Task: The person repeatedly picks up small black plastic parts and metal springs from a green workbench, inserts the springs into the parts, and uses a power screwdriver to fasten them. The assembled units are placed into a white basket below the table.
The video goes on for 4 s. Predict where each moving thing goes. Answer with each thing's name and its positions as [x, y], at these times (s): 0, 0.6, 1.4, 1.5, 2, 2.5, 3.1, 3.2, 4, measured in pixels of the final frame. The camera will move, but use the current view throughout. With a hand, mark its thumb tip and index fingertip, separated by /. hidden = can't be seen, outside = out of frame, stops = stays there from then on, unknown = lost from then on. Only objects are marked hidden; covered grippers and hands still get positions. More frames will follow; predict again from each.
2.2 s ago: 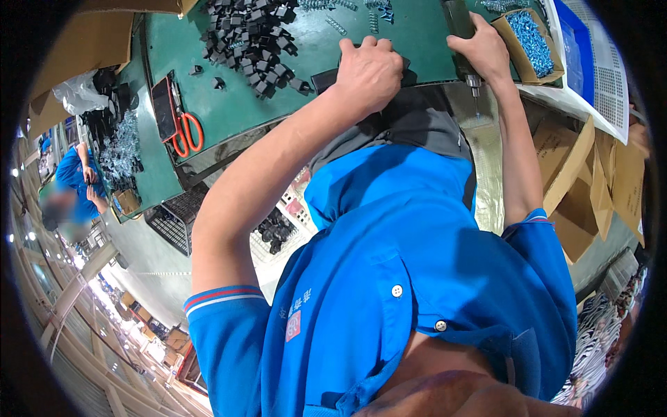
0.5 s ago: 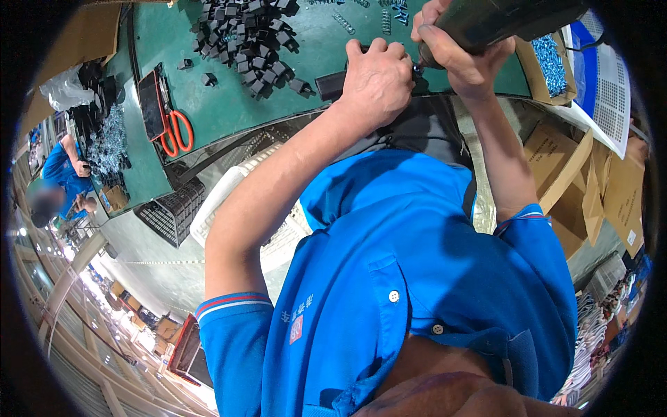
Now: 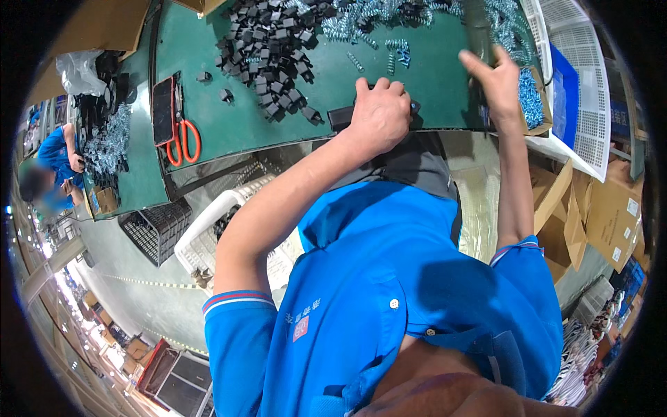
round black plastic housing with stem: [375, 113] [228, 241] hidden hidden hidden hidden hidden hidden hidden
round black plastic housing with stem: hidden hidden hidden outside [294, 31] [373, 110] stops
small metal spring: [355, 62] [355, 62] [355, 62] [355, 62] [355, 62] [355, 62] [373, 42] [380, 46] [384, 72]
small blue screw: hidden hidden [487, 150] [488, 155] [489, 142] [489, 141] [489, 138] stops
left hand: [404, 121]/[400, 108] [240, 226]/[232, 220] outside outside [289, 76]/[272, 59] [386, 155]/[358, 129] [377, 52]/[372, 37] [380, 55]/[376, 41] [314, 113]/[296, 118]
right hand: [467, 57]/[475, 43] [402, 86]/[410, 79] [479, 155]/[482, 158] [481, 156]/[485, 161] [488, 143]/[494, 145] [486, 142]/[490, 142] [485, 139]/[490, 139] [486, 140]/[490, 139] [492, 138]/[494, 136]

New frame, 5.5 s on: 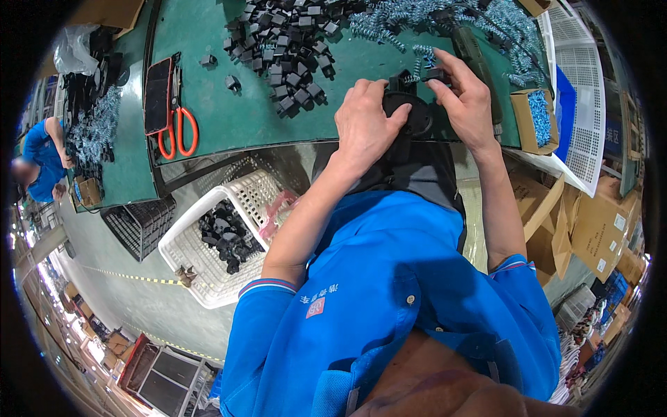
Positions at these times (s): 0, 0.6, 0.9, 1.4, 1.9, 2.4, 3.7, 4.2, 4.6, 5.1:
dark green power screwdriver: [476, 68] [476, 68] [476, 68] [476, 68] [476, 68] [476, 68] [536, 85] [516, 70] [510, 66] [498, 59]
round black plastic housing with stem: [406, 113] [401, 114] [398, 128] [401, 147] [401, 141] [403, 119] [375, 107] stops
small black plastic cap: hidden [395, 85] [393, 88] [404, 110] [417, 106] [416, 100] hidden hidden hidden hidden
small blue screw: hidden hidden hidden hidden hidden hidden [471, 114] [442, 99] stops
left hand: [404, 108]/[383, 84] [398, 97]/[387, 84] [380, 97]/[394, 93] [392, 121]/[402, 107] [404, 118]/[404, 97] [410, 115]/[407, 89] [411, 111]/[406, 93] [413, 111]/[409, 96] stops
right hand: [433, 80]/[433, 57] [404, 83]/[409, 67] [402, 92]/[408, 76] [416, 121]/[424, 107] [423, 122]/[427, 106] [425, 108]/[420, 97] [543, 69]/[532, 55] [504, 48]/[493, 44] [471, 57]/[478, 44] [465, 74]/[476, 28]

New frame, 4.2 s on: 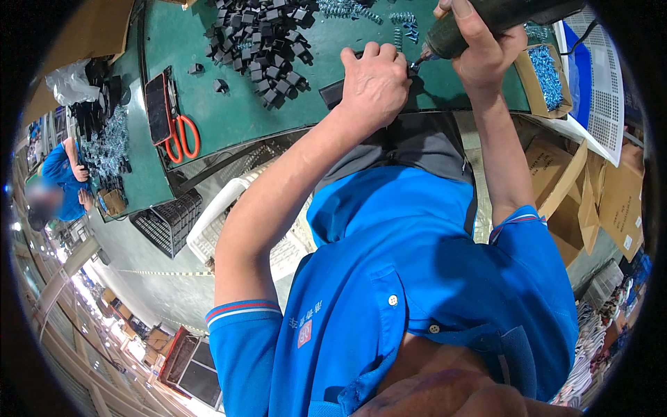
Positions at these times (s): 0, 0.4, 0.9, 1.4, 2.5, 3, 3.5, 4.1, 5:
dark green power screwdriver: [490, 18] [483, 15] [468, 9] [479, 40] stops
round black plastic housing with stem: hidden hidden hidden hidden hidden [341, 75] [373, 85] stops
small metal spring: [397, 38] [397, 38] [397, 38] [397, 38] [397, 38] [397, 38] [397, 38] [377, 14] [361, 47]
left hand: [403, 82]/[397, 67] [403, 82]/[397, 68] [404, 84]/[398, 68] [382, 87]/[379, 54] outside [307, 79]/[334, 55] [348, 29]/[347, 22] [367, 22]/[363, 8] [338, 42]/[330, 26]
right hand: outside [438, 13]/outside [435, 33]/outside [520, 42]/[529, 30] [544, 85]/[547, 88] [555, 83]/[554, 85] [504, 126]/[503, 127] [496, 129]/[494, 127] [492, 133]/[489, 131]

